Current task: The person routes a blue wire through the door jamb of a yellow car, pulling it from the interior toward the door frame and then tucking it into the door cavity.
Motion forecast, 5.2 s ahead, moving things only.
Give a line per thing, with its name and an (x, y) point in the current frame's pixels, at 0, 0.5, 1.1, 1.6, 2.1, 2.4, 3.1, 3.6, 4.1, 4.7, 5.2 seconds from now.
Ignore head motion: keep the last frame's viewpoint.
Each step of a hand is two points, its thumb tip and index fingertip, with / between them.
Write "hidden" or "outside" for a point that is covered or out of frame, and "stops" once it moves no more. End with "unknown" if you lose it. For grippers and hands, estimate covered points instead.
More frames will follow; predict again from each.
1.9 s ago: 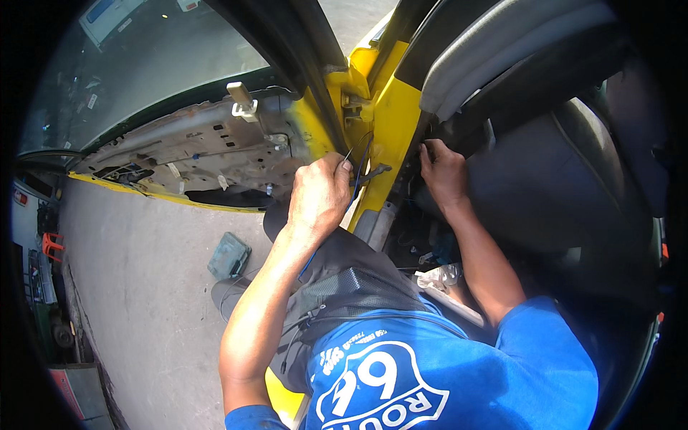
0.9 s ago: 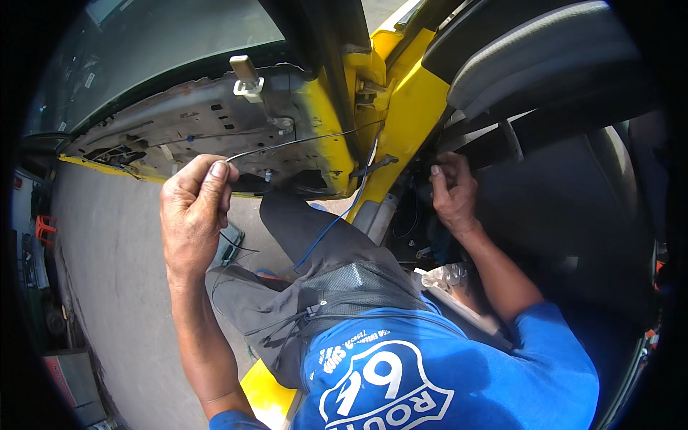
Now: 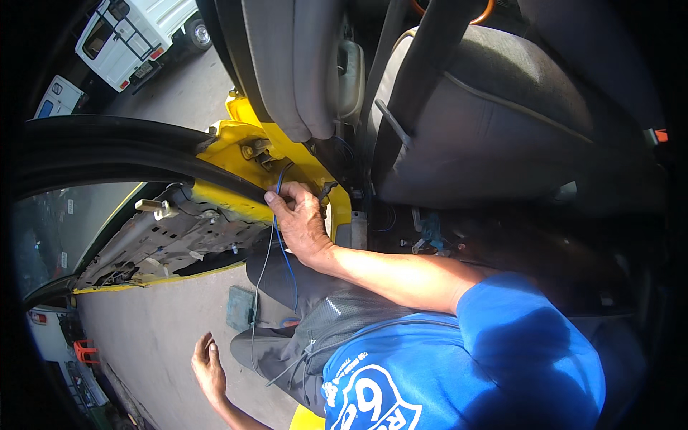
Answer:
blue wire: (278, 228) (287, 184) (284, 177) (261, 182) (248, 183) (235, 195) (261, 227) (267, 223) (273, 214) (269, 220) (269, 223)
thin black wire: (259, 279) (308, 201) hidden hidden hidden (252, 184) (288, 208) (291, 203) (294, 205) (279, 224) (283, 220)
left hand: (211, 346)/(208, 335) (293, 189)/(296, 196) (281, 182)/(282, 190) (258, 181)/(265, 192) (229, 192)/(238, 207) (205, 214)/(216, 230) (261, 270)/(261, 278) (267, 262)/(266, 272) (269, 264)/(270, 272) (266, 280)/(271, 285) (284, 272)/(285, 282)
right hand: (268, 190)/(273, 186) (381, 212)/(383, 200) (365, 199)/(364, 204) (364, 193)/(364, 192) (369, 195)/(370, 184) (366, 196)/(368, 183) (354, 154)/(357, 144) (354, 132)/(353, 127) (370, 175)/(369, 151) (360, 190)/(360, 188) (346, 198)/(350, 193)

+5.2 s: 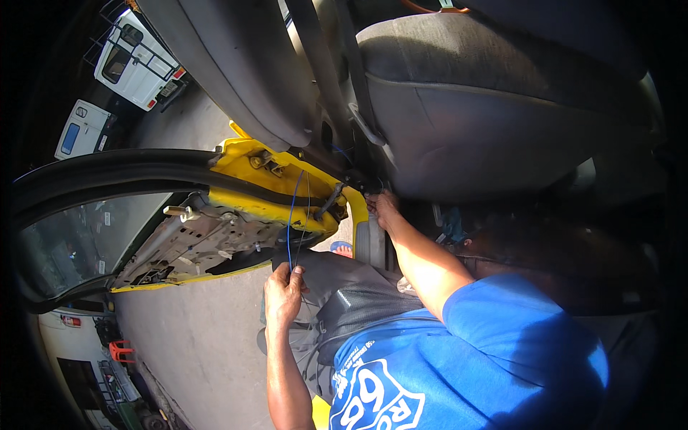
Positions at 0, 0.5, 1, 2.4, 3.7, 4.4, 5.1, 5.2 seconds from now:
blue wire: (289, 224) (257, 224) (266, 230) (304, 194) stops
thin black wire: (305, 220) (250, 225) (257, 234) (263, 296) stops
left hand: (299, 267)/(301, 276) (233, 263)/(241, 272) (245, 276)/(251, 283) (381, 202)/(372, 202) (351, 160)/(348, 151) (343, 161)/(342, 147) (347, 170)/(347, 165) (347, 171)/(347, 165)
right hand: (366, 197)/(370, 192) (389, 194)/(388, 197) (383, 196)/(385, 191) (396, 220)/(384, 207) (378, 198)/(377, 199) (366, 194)/(367, 194) (388, 193)/(387, 193) (389, 189)/(387, 190)

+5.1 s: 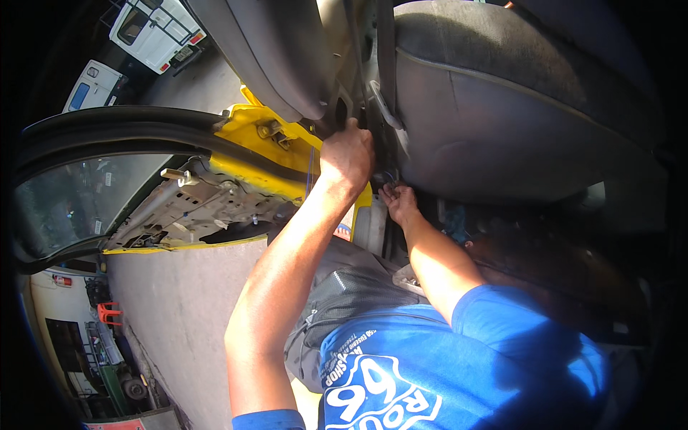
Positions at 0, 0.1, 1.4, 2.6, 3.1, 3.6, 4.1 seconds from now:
blue wire: (310, 172) (310, 172) hidden (311, 158) (322, 140) (298, 194) (316, 197)
thin black wire: (254, 273) (254, 273) (254, 273) (254, 273) (254, 273) (254, 273) (265, 227)
left hand: (357, 152)/(358, 146) (357, 153)/(357, 146) (354, 155)/(355, 139) (314, 177)/(298, 157) (324, 163)/(319, 158) (280, 228)/(277, 230) (309, 235)/(315, 237)
right hand: (395, 181)/(394, 181) (396, 177)/(394, 178) (380, 177)/(378, 175) (381, 198)/(388, 198) (364, 128)/(361, 114) (373, 140)/(362, 122) (370, 141)/(375, 139)

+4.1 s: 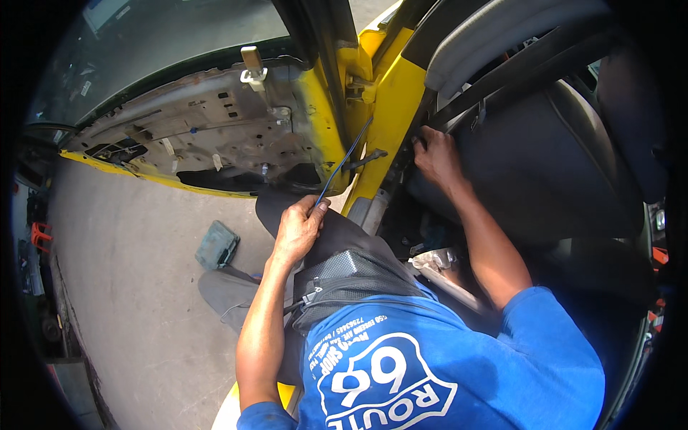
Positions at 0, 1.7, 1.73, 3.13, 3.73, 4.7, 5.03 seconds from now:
blue wire: (338, 170) (334, 164) (334, 163) (314, 165) (310, 169) (309, 183) (311, 183)
left hand: (326, 205)/(325, 210) (311, 183)/(306, 186) (310, 183)/(305, 186) (276, 204)/(270, 204) (266, 211)/(263, 212) (263, 226)/(262, 223) (267, 235)/(266, 234)
right hand: (417, 138)/(419, 138) (377, 181)/(377, 179) (378, 181)/(378, 179) (385, 174)/(382, 174) (388, 176)/(383, 176) (421, 126)/(421, 124) (418, 130)/(418, 128)

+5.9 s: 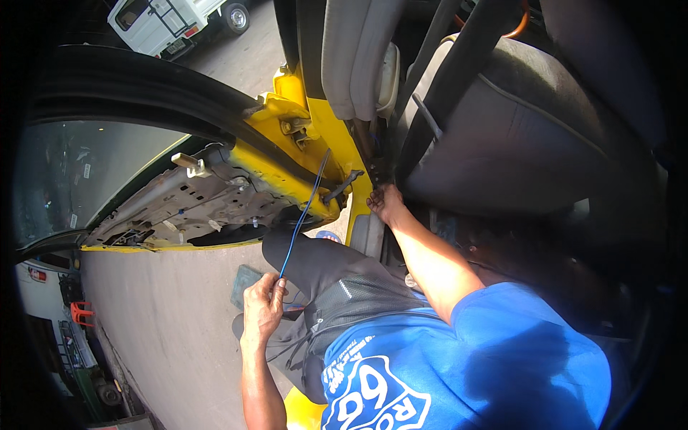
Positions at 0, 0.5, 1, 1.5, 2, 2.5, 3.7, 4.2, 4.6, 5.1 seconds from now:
blue wire: (299, 226) (295, 216) (285, 219) (281, 228) (278, 243) (283, 234) (296, 218) stops
thin black wire: (301, 228) (297, 217) (290, 228) (285, 236) (280, 244) (285, 237) (298, 221) stops
left hand: (282, 282)/(282, 283) (271, 285)/(273, 286) (261, 291)/(261, 293) (240, 298)/(241, 297) (238, 310)/(239, 312) (242, 289)/(243, 290) (255, 252)/(252, 256) (249, 260)/(247, 254) (253, 264)/(251, 259) (256, 267)/(253, 264)
right hand: (379, 186)/(377, 186) (377, 184)/(376, 185) (374, 182)/(371, 184) (355, 209)/(355, 214) (389, 174)/(383, 177) (385, 177)/(383, 180) (386, 201)/(383, 198) (381, 198)/(382, 190) (382, 199)/(384, 193) (380, 202)/(382, 202)

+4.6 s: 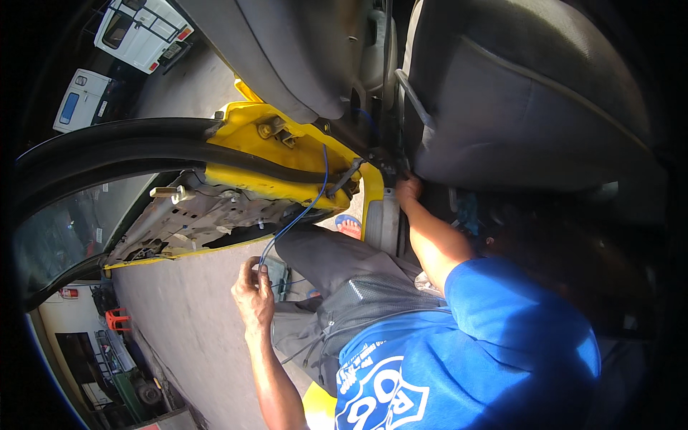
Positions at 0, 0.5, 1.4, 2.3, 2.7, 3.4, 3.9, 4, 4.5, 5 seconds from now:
blue wire: (304, 212) (303, 213) (313, 209) (314, 209) (316, 209) (311, 211) (319, 210) (319, 209) (314, 214) (311, 209)
thin black wire: (306, 214) (306, 216) (312, 215) (315, 214) (318, 212) (313, 213) (321, 211) hidden hidden hidden
left hand: (262, 267)/(259, 262) (265, 269)/(262, 266) (278, 258)/(275, 257) (283, 257)/(281, 255) (286, 259)/(285, 258) (283, 265)/(280, 263) (296, 261)/(295, 257) (297, 263)/(295, 260) (291, 265)/(289, 261) (276, 261)/(275, 262)
right hand: (398, 179)/(400, 172) (396, 182)/(399, 182) (389, 182)/(394, 174) (392, 197)/(389, 177) (398, 187)/(399, 171) (398, 190)/(396, 177) (407, 190)/(409, 161) (411, 188)/(410, 157) (411, 193)/(412, 183) (401, 181)/(401, 171)

